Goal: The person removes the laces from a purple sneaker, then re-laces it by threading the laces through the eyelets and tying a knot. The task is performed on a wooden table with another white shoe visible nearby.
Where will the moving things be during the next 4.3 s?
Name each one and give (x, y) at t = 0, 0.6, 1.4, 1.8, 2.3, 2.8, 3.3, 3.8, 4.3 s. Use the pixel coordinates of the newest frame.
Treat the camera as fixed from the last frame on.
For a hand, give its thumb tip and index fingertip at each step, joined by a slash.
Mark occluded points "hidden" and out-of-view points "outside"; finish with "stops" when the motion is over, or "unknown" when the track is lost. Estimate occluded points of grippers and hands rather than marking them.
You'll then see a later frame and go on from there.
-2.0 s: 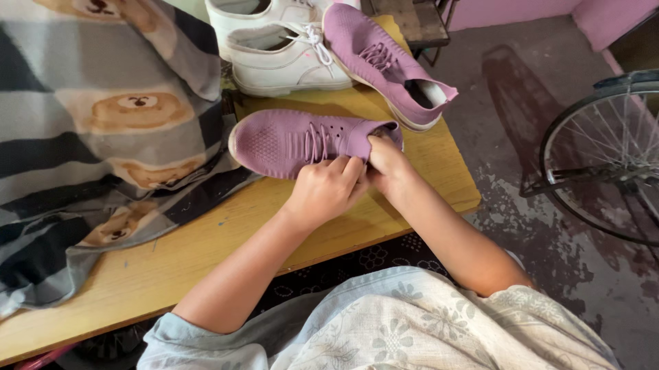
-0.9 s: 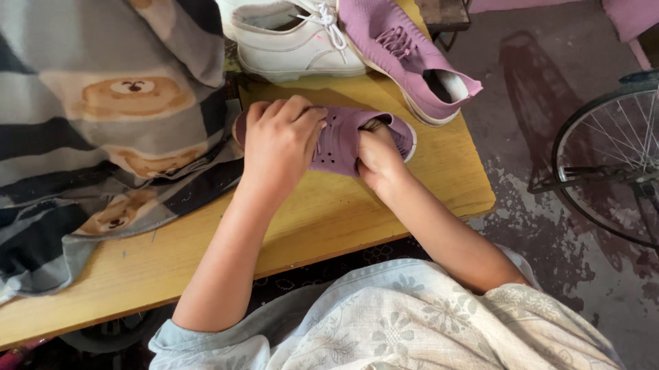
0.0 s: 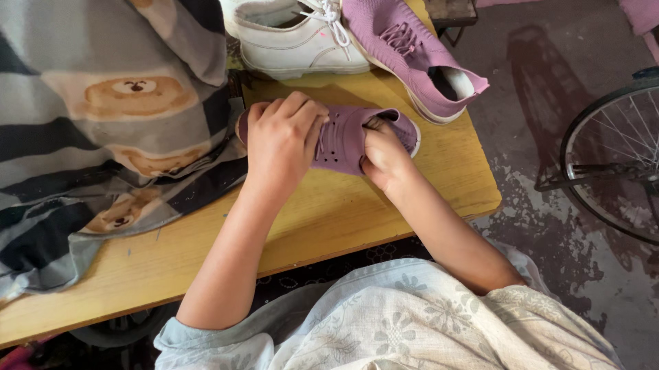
purple knit sneaker: (329, 138) (329, 126) (336, 126) (341, 126) stops
purple shoelace: (322, 138) (305, 97) (322, 109) (327, 109) (327, 106) (328, 117) (328, 120) stops
left hand: (322, 117)/(321, 114) (204, 87)/(196, 80) (321, 128)/(325, 117) (327, 129)/(331, 122) (332, 138)/(336, 130) (337, 135)/(333, 99) (332, 128)/(330, 111) (334, 135)/(329, 118) (335, 130)/(333, 113)
right hand: (351, 125)/(343, 116) (386, 127)/(385, 114) (381, 130)/(376, 119) (382, 130)/(376, 119) (378, 131)/(373, 121) (364, 139)/(353, 130) (364, 137)/(350, 132) (360, 143)/(347, 140) (352, 138)/(338, 123)

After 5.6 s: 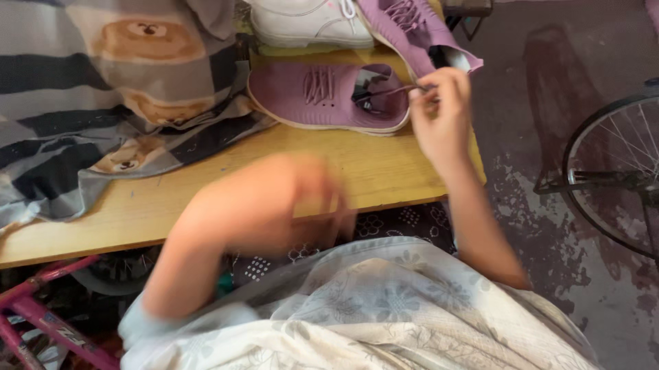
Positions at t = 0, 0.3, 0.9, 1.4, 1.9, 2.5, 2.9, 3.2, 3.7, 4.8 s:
purple shoelace: (335, 88) (334, 94) (335, 88) (333, 88) (332, 87) (321, 83) (321, 87) (318, 94) (325, 91) (333, 67)
left hand: (321, 237)/(332, 226) (266, 350)/(285, 329) (218, 311)/(237, 251) (244, 291)/(251, 222) (339, 345)/(345, 266) (358, 207)/(367, 199) (316, 99)/(322, 87) (311, 84)/(306, 66) (312, 91)/(310, 75) (325, 97)/(328, 91)
right hand: (417, 94)/(424, 87) (403, 97)/(408, 88) (401, 97)/(406, 91) (400, 97)/(405, 93) (400, 93)/(405, 90) (371, 90)/(364, 84) (353, 102)/(340, 92) (354, 113)/(339, 109) (363, 99)/(362, 89) (395, 143)/(385, 134)

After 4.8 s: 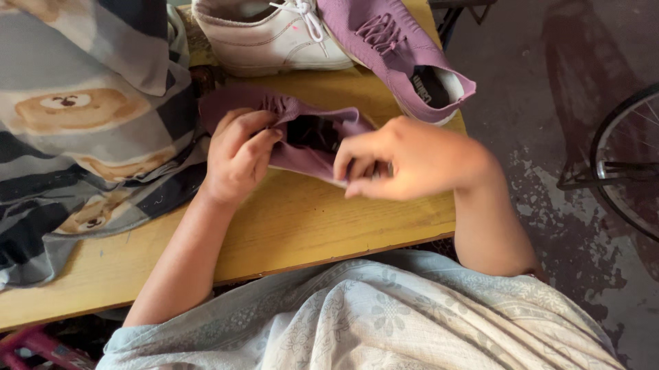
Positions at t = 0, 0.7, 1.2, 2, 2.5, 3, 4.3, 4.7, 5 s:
purple knit sneaker: (293, 132) (260, 127) (288, 129) (288, 138) (286, 138) (279, 137) (282, 128) stops
purple shoelace: (276, 106) (249, 167) (281, 105) (318, 111) (322, 120) (316, 130) (285, 112) stops
left hand: (276, 134)/(276, 132) (200, 127)/(188, 118) (285, 133)/(282, 135) (292, 138)/(290, 130) (282, 142)/(281, 134) (270, 116)/(265, 95) (283, 128)/(278, 96) (283, 127)/(280, 98) (284, 129)/(283, 99)
right hand: (354, 191)/(343, 179) (304, 233)/(282, 228) (319, 166)/(315, 142) (345, 92)/(344, 86) (357, 109)/(351, 92) (354, 116)/(344, 111) (316, 112)/(323, 110) stops

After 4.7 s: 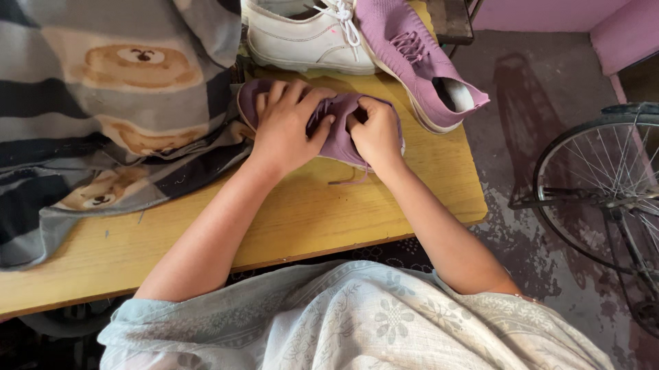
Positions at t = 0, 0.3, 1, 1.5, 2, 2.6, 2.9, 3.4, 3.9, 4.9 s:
left hand: (328, 122)/(332, 95) (329, 124)/(333, 96) (322, 111)/(331, 93) (314, 102)/(330, 90) (315, 102)/(330, 93) (314, 101)/(329, 93) (313, 103)/(330, 93) (319, 118)/(328, 85) (325, 129)/(326, 88) (323, 137)/(324, 86)
right hand: (350, 116)/(353, 112) (349, 116)/(352, 115) (353, 118)/(351, 116) (353, 117)/(350, 115) (352, 118)/(345, 112) (350, 117)/(344, 113) (350, 117)/(343, 110) (350, 117)/(344, 101) (349, 119)/(344, 104) (349, 125)/(338, 105)

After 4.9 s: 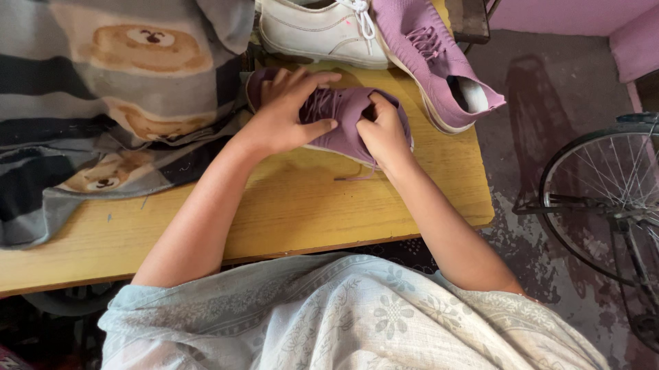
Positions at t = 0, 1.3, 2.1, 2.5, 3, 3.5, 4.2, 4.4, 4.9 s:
left hand: (333, 131)/(337, 78) (330, 119)/(336, 81) (334, 116)/(344, 91) (332, 114)/(342, 91) (320, 97)/(335, 74) (317, 96)/(332, 70) (337, 115)/(339, 81) (339, 115)/(339, 88) (325, 97)/(334, 82)
right hand: (359, 120)/(349, 98) (364, 122)/(362, 111) (359, 118)/(349, 105) (356, 110)/(348, 104) (364, 125)/(349, 108) (364, 126)/(350, 111) (363, 110)/(361, 120) (362, 111)/(361, 120) (365, 131)/(366, 129)

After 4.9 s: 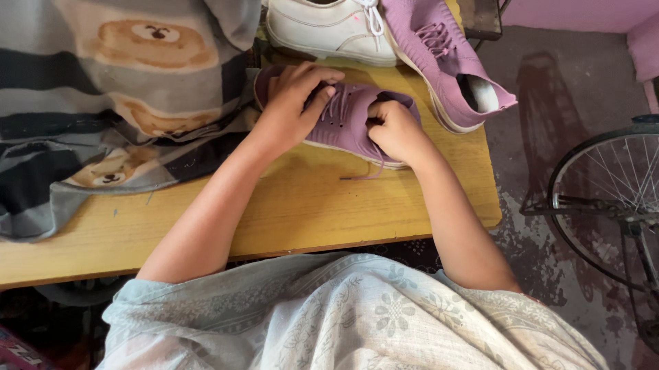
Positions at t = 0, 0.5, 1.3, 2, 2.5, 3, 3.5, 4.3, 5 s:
purple shoelace: (337, 104) (338, 102) (340, 106) (338, 111) (340, 109) (340, 109) (338, 109) (353, 119) (359, 114)
left hand: (331, 93)/(339, 77) (333, 105)/(344, 82) (341, 126)/(337, 122) (329, 108)/(323, 101) (329, 98)/(326, 96) (330, 103)/(329, 95) (325, 93)/(329, 82) (322, 104)/(329, 89) (325, 105)/(332, 91)
right hand: (372, 128)/(373, 126) (366, 129)/(354, 122) (365, 136)/(367, 133) (366, 143)/(371, 140) (366, 143)/(370, 139) (367, 143)/(371, 140) (367, 142)/(366, 144) (400, 135)/(390, 127) (413, 102)/(410, 80)

